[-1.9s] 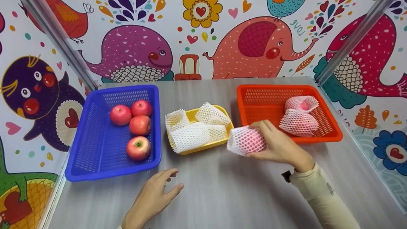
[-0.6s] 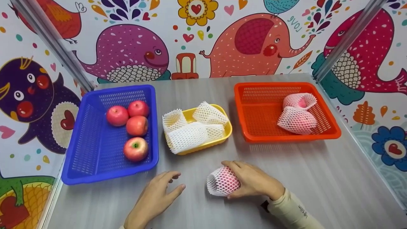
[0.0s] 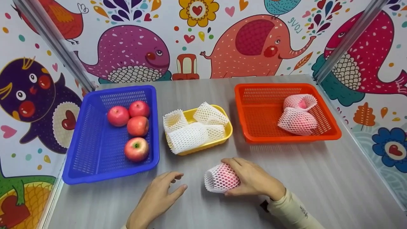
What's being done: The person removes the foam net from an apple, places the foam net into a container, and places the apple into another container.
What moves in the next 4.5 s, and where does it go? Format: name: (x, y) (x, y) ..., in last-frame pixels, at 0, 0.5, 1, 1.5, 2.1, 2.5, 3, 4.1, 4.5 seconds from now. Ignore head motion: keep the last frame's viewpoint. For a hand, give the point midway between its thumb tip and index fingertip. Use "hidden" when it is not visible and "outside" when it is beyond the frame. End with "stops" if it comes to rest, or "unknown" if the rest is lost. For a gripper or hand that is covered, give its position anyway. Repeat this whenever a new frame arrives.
red apple: (228, 177) (224, 176) (217, 177) (210, 180) (201, 180) (191, 179) (182, 178) (178, 182) (180, 184)
white foam net: (221, 178) (218, 177) (212, 179) (210, 181) (211, 184) (217, 180) (217, 175) (228, 130) (205, 110)
left hand: (186, 183) (202, 183) (203, 186) (207, 185) (199, 184) (194, 182) (183, 179) (179, 183) (181, 185)
right hand: (223, 181) (219, 179) (214, 180) (209, 184) (219, 183) (230, 178) (235, 173) (245, 136) (221, 119)

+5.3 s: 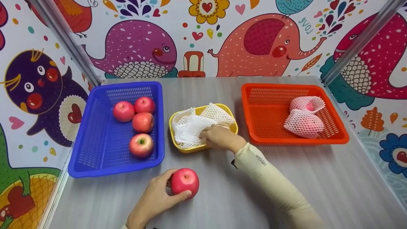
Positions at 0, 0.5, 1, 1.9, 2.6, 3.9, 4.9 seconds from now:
red apple: (184, 183) (185, 183) (183, 181) (165, 166) (121, 124) (127, 125) (123, 127)
left hand: (187, 184) (188, 185) (186, 183) (166, 168) (120, 126) (131, 132) (175, 171)
right hand: (202, 141) (216, 143) (230, 154) (237, 163) (241, 168) (240, 172) (236, 174)

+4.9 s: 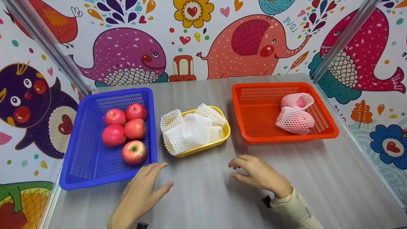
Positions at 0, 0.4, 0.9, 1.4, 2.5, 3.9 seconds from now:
red apple: (301, 122) (301, 122) (301, 122) (301, 122) (297, 120) (251, 141)
white foam net: (295, 120) (295, 120) (295, 120) (295, 120) (289, 119) (242, 142)
left hand: (169, 177) (172, 178) (172, 178) (173, 179) (175, 184) (177, 185)
right hand: (230, 175) (232, 173) (240, 163) (276, 123) (295, 123) (250, 144)

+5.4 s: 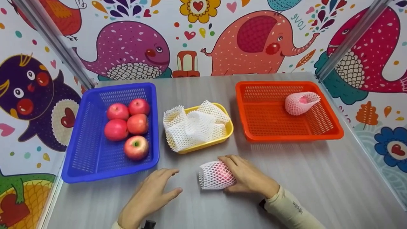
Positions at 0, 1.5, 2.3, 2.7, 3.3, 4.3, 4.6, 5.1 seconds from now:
red apple: (223, 174) (216, 175) (207, 178) (201, 176) (191, 176) (186, 180) (184, 181) (185, 183)
white foam net: (216, 175) (209, 176) (206, 180) (208, 179) (215, 179) (223, 113) (217, 101) (201, 122)
left hand: (180, 183) (195, 185) (205, 185) (204, 181) (195, 179) (190, 182) (188, 183) (188, 185)
right hand: (222, 177) (214, 177) (212, 180) (218, 181) (230, 182) (239, 120) (232, 107) (210, 132)

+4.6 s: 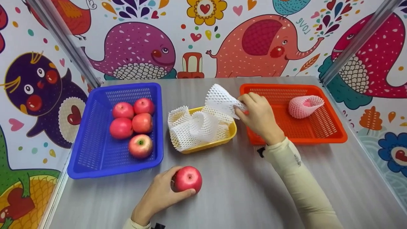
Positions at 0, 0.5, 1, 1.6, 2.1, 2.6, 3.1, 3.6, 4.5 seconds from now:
red apple: (188, 180) (188, 182) (188, 181) (190, 180) (189, 179) (182, 174) (134, 145) (109, 141) (118, 147)
white foam net: (222, 102) (205, 122) (211, 122) (215, 120) stops
left hand: (191, 182) (191, 184) (191, 184) (192, 182) (192, 181) (184, 176) (136, 147) (109, 145) (117, 147)
right hand: (236, 108) (213, 133) (214, 139) (228, 142) (236, 153) (238, 154) (238, 157) (239, 161) (237, 163)

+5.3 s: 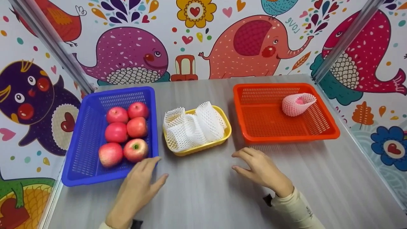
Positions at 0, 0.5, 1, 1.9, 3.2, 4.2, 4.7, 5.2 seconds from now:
red apple: (296, 105) (296, 105) (296, 105) (294, 105) (290, 94) (244, 143) (237, 158) (231, 163)
white foam net: (298, 104) (298, 104) (298, 104) (294, 105) (287, 94) (244, 142) (236, 158) (230, 163)
left hand: (162, 169) (169, 172) (169, 173) (172, 176) (170, 179) (177, 179) (180, 178) (182, 179)
right hand: (232, 165) (233, 164) (252, 141) (287, 98) (285, 97) (241, 145) (234, 161) (228, 166)

